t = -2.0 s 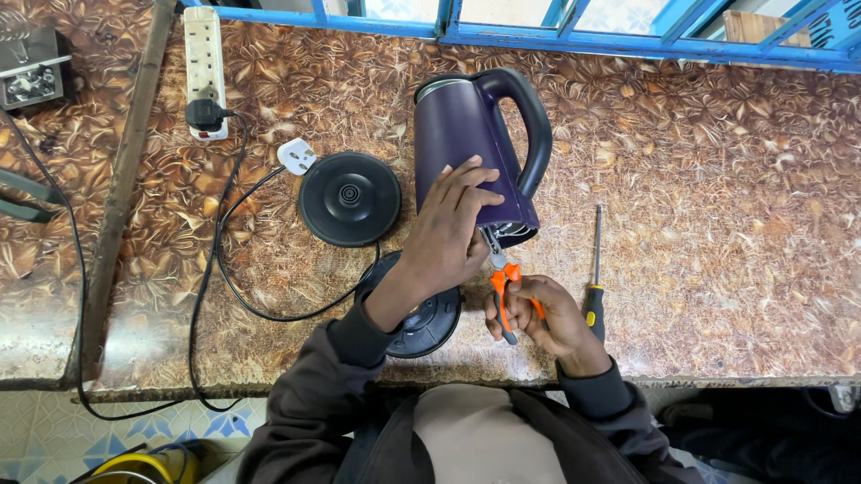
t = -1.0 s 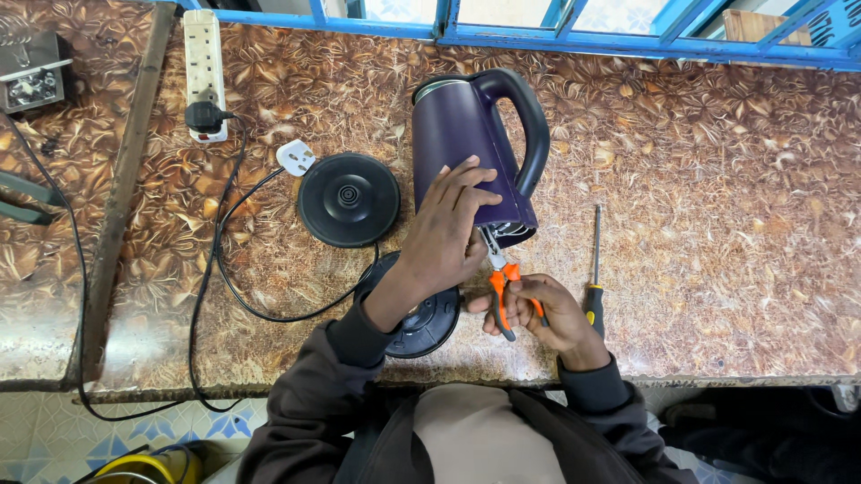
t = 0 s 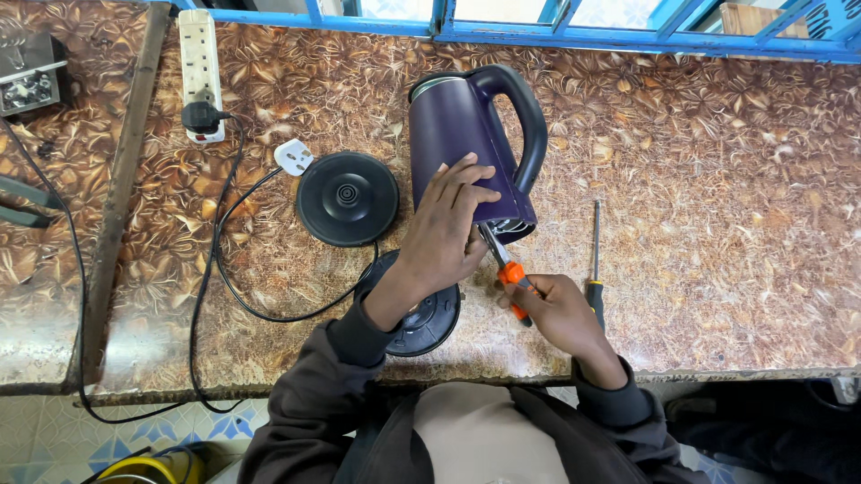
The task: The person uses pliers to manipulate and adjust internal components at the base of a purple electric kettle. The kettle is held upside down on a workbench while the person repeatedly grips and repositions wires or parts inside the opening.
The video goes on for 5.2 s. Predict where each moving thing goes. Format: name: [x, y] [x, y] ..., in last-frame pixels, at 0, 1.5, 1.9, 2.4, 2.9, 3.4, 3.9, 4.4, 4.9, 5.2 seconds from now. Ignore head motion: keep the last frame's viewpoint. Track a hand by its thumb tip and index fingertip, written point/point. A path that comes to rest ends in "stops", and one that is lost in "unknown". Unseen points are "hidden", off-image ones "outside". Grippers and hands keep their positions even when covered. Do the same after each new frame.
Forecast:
right hand: [502, 281]/[514, 313] [509, 294]/[523, 310] [512, 281]/[504, 308] [502, 278]/[502, 309] [506, 288]/[512, 308] [514, 279]/[511, 306] [507, 285]/[519, 288] [508, 289]/[502, 302] [526, 290]/[505, 296] [526, 288]/[512, 302]

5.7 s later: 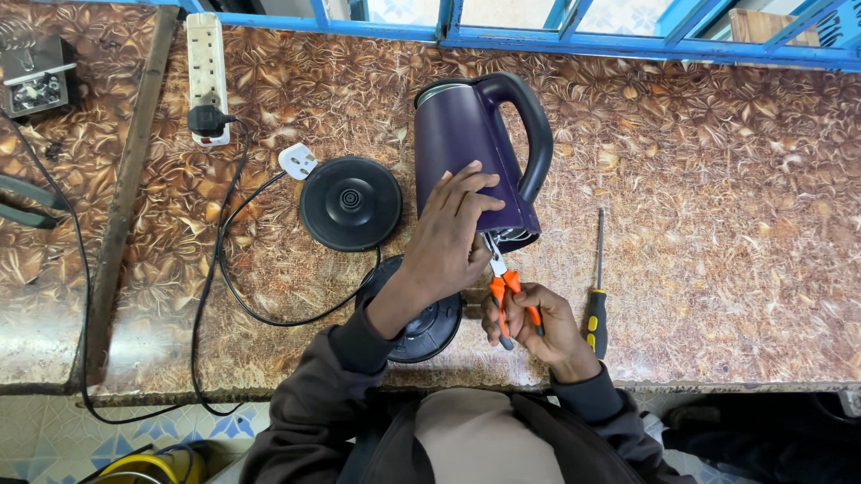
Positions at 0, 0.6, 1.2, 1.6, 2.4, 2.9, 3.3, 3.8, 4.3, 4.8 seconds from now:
orange-handled needle-nose pliers: [503, 282] [517, 277] [507, 280] [514, 274] [506, 283] [519, 280] [509, 286] [507, 280] [509, 278] [527, 309]
right hand: [520, 298]/[504, 310] [515, 303]/[526, 298] [527, 296]/[510, 312] [514, 295]/[518, 301] [525, 299]/[513, 315] [522, 305]/[527, 308] [524, 302]/[500, 314] [525, 296]/[510, 314] [518, 293]/[505, 315] [538, 330]/[525, 347]

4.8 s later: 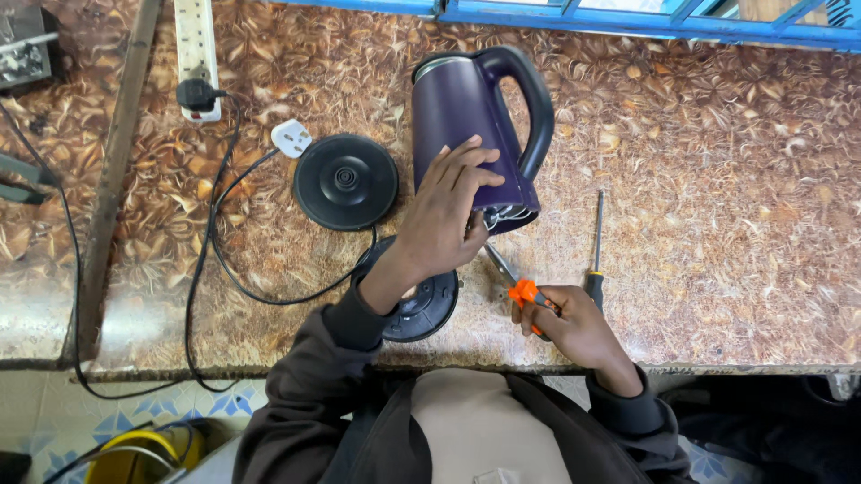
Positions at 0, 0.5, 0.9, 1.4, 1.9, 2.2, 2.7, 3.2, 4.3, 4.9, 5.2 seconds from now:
orange-handled needle-nose pliers: [522, 290] [484, 319] [484, 330] [475, 332] [476, 333] [482, 335] [521, 279] [515, 279] [523, 254] [516, 259] [513, 260]
left hand: [477, 217]/[499, 182] [485, 211]/[498, 183] [466, 205]/[502, 186] [456, 211]/[498, 189] [459, 214]/[499, 189] [458, 212]/[496, 191] [475, 213]/[500, 189] [463, 214]/[496, 189] [443, 221]/[492, 187] stops
right hand: [533, 311]/[519, 328] [497, 333]/[492, 350] [495, 350]/[506, 353] [498, 352]/[476, 360] [499, 335]/[486, 361] [513, 342]/[494, 364] [525, 284]/[523, 313] [520, 284]/[513, 316] [517, 271]/[506, 263] [514, 273]/[502, 282] [510, 272]/[504, 288]

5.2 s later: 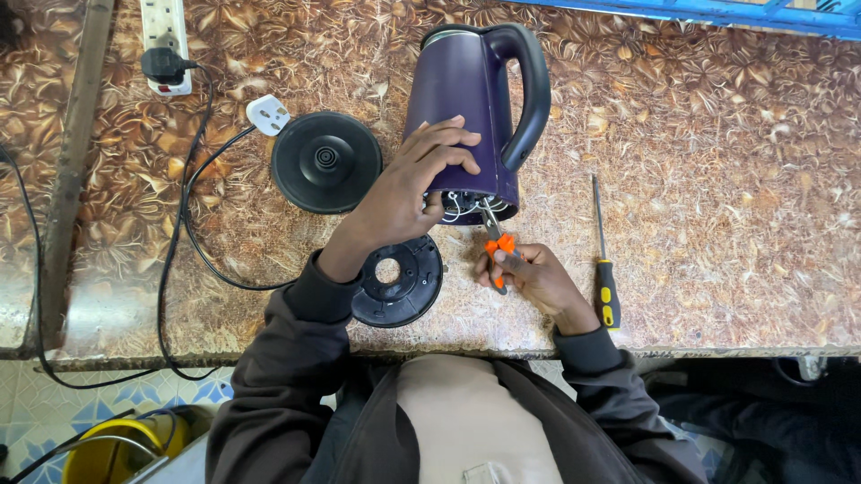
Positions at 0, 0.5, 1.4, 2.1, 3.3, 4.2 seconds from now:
orange-handled needle-nose pliers: [499, 245] [508, 238] [507, 259] [492, 247] [493, 245] [533, 220]
left hand: [427, 199]/[473, 171] [428, 200]/[471, 169] [435, 199]/[483, 167] [442, 198]/[486, 166] [442, 200]/[485, 166] [463, 192]/[504, 154]
right hand: [496, 257]/[490, 273] [503, 249]/[497, 262] [519, 267]/[502, 294] [508, 252]/[489, 272] [510, 252]/[502, 273] [534, 235]/[537, 260]

